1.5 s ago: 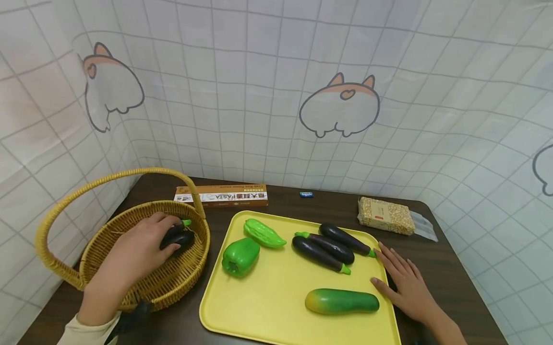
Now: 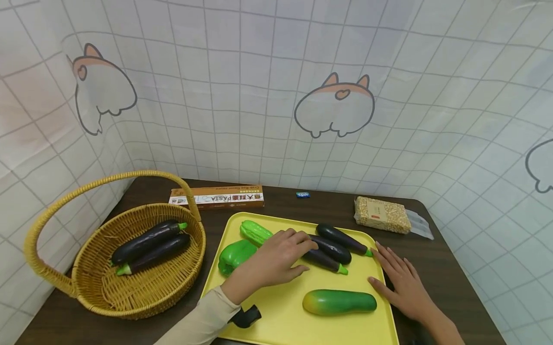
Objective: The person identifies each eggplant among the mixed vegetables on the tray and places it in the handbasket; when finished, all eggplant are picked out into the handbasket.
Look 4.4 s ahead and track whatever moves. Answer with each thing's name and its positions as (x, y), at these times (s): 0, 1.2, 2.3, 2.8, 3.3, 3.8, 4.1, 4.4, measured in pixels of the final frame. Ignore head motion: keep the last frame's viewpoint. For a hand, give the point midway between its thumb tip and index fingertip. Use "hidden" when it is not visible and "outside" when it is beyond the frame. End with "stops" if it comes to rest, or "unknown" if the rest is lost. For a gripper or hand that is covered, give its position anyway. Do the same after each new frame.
dark purple eggplant: (317, 257) (314, 266) (313, 267) (293, 258) (265, 242) (224, 227) (195, 223) (178, 222)
left hand: (310, 255) (315, 263) (313, 268) (299, 261) (273, 246) (236, 230) (211, 224) (197, 223)

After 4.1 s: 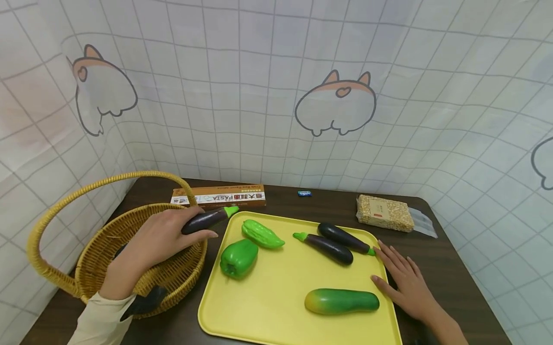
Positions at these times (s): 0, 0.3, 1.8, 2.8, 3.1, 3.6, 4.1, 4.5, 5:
dark purple eggplant: (195, 223) (179, 222) (156, 233) (166, 270) (164, 278) stops
left hand: (212, 224) (198, 223) (175, 238) (175, 251) (178, 246) (216, 244) (272, 244) (305, 246) (325, 241)

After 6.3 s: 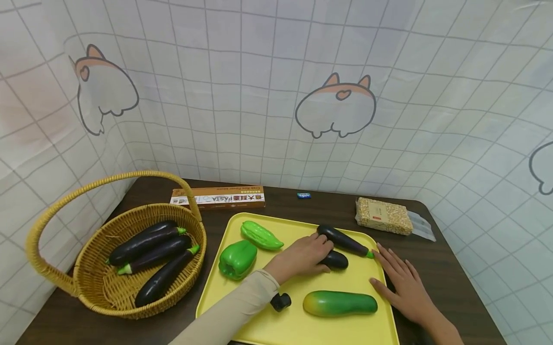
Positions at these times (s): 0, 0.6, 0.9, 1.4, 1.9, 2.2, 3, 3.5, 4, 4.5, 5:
dark purple eggplant: (324, 256) (316, 251) (316, 254) (313, 250) (313, 252) (309, 254) (274, 246) (220, 226) (170, 226) (147, 225) (150, 235)
left hand: (328, 258) (324, 254) (323, 257) (322, 254) (323, 256) (322, 256) (288, 248) (243, 227) (193, 221) (173, 218) (172, 227)

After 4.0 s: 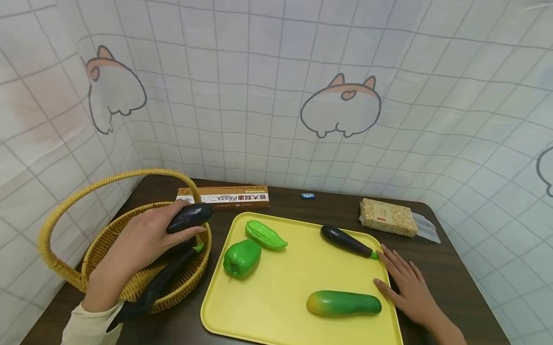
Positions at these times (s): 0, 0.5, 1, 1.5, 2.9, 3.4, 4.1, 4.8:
dark purple eggplant: (178, 221) (156, 221) (158, 231) (165, 246) (164, 258) stops
left hand: (199, 220) (179, 216) (177, 225) (179, 241) (201, 246) (240, 253) (289, 248) (337, 247)

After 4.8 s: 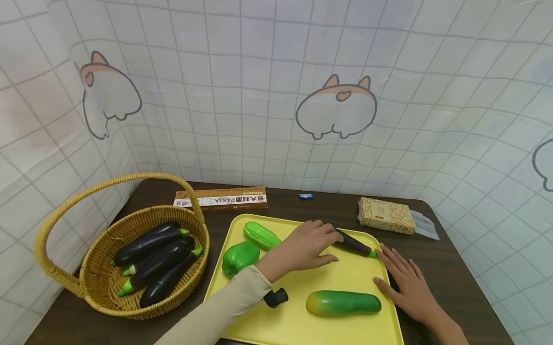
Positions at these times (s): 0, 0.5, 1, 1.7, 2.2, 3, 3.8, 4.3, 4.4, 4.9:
dark purple eggplant: (348, 241) (348, 241) (347, 243) (338, 250) (337, 250) (339, 255) (324, 251) (301, 235) (288, 231) (230, 217)
left hand: (336, 247) (343, 242) (346, 241) (338, 250) (336, 250) (337, 256) (325, 252) (306, 236) (295, 234) (244, 218)

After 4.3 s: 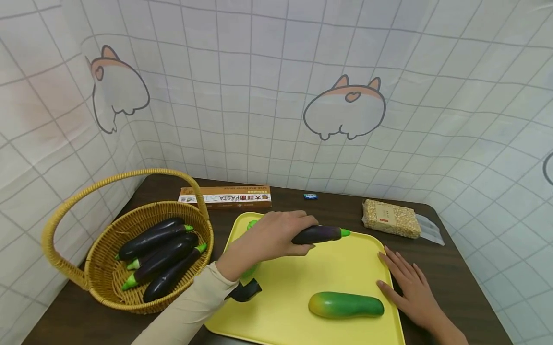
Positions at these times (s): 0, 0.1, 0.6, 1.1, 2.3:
dark purple eggplant: (307, 235) (293, 231) (236, 215) (193, 213) (143, 222)
left hand: (310, 237) (300, 234) (249, 216) (209, 214) (158, 218)

